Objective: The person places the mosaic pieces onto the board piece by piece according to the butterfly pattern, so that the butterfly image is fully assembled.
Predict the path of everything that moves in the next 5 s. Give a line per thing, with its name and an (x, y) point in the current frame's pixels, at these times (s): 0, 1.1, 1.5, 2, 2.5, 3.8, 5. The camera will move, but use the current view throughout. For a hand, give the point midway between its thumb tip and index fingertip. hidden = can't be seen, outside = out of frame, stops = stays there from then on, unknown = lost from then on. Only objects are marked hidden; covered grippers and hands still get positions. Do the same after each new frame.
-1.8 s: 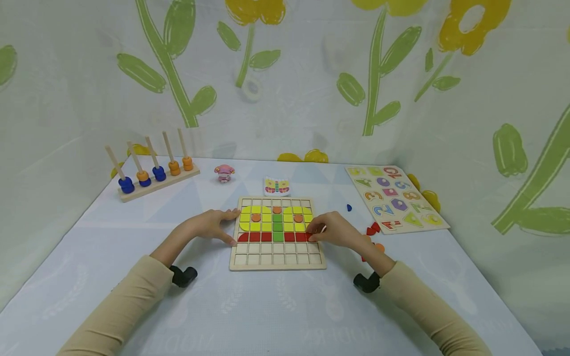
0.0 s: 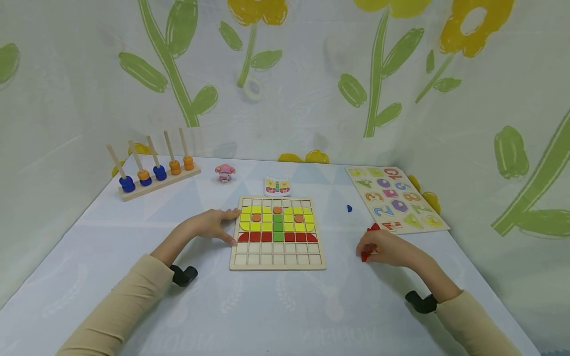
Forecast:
red quarter-circle mosaic piece: (365, 256) (315, 248) (283, 247) (251, 244) (243, 245) stops
right hand: (362, 261) (313, 248) (281, 247) (249, 243) (240, 244) (241, 247) (303, 240)

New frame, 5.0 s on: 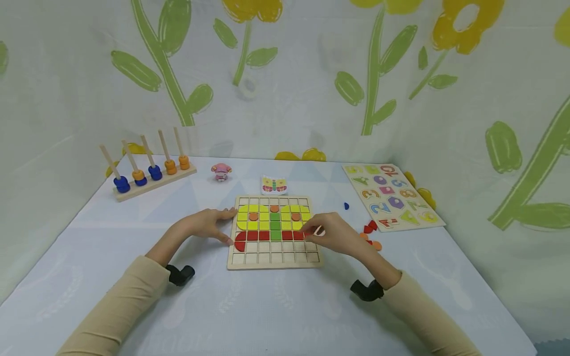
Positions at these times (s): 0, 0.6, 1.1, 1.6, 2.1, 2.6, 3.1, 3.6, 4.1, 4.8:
orange round mosaic piece: (364, 236) (364, 236) (364, 236) (361, 237) (357, 235) (329, 231) (298, 235) (270, 240) (253, 246) (252, 246)
right hand: (300, 238) (347, 243) (361, 237) (360, 238) (355, 234) (327, 230) (296, 234) (267, 240) (249, 246) (252, 245)

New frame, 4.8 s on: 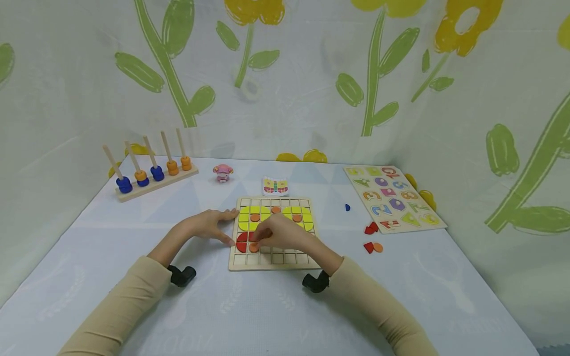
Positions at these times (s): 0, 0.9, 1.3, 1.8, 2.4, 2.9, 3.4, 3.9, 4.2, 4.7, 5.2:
red quarter-circle mosaic piece: (369, 247) (369, 247) (369, 247) (369, 247) (369, 247) (369, 246) (366, 244) (328, 241) (307, 244) (274, 245) (265, 247)
right hand: (253, 246) (259, 250) (282, 243) (326, 247) (365, 246) (367, 249) (365, 245) (327, 241) (304, 242) (272, 246) (262, 246)

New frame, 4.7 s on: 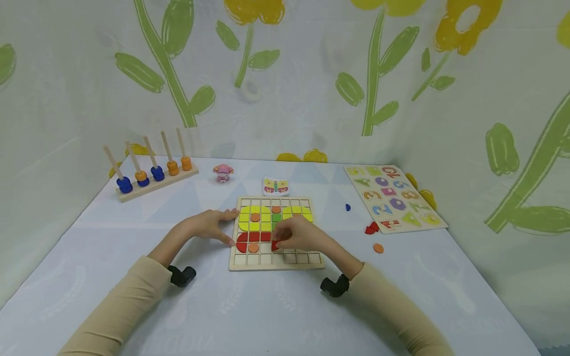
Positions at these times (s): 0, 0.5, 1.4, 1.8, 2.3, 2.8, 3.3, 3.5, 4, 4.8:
blue semicircle mosaic piece: (347, 208) (347, 208) (347, 208) (347, 208) (347, 208) (347, 208) (343, 209) (343, 209) (340, 213) (301, 230)
right hand: (272, 246) (262, 247) (265, 244) (289, 232) (321, 221) (341, 206) (344, 210) (344, 211) (339, 216) (300, 233)

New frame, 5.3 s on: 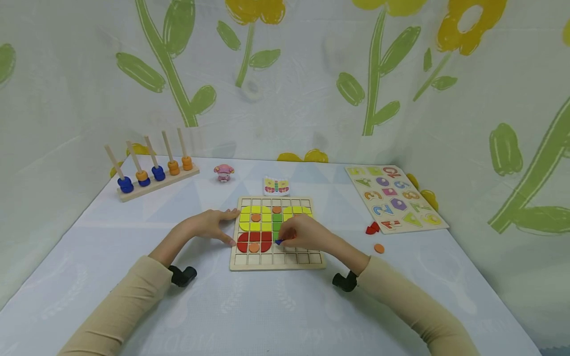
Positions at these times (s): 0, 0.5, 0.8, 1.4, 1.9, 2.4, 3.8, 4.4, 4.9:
right hand: (278, 246) (275, 247) (278, 247) (315, 246) (345, 248) (375, 240) (370, 231) stops

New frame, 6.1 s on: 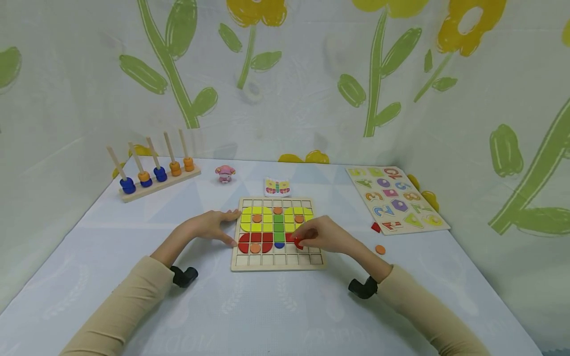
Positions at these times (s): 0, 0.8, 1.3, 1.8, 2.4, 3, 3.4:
right hand: (295, 243) (286, 248) (288, 249) (297, 242) (348, 230) (373, 228) (374, 229)

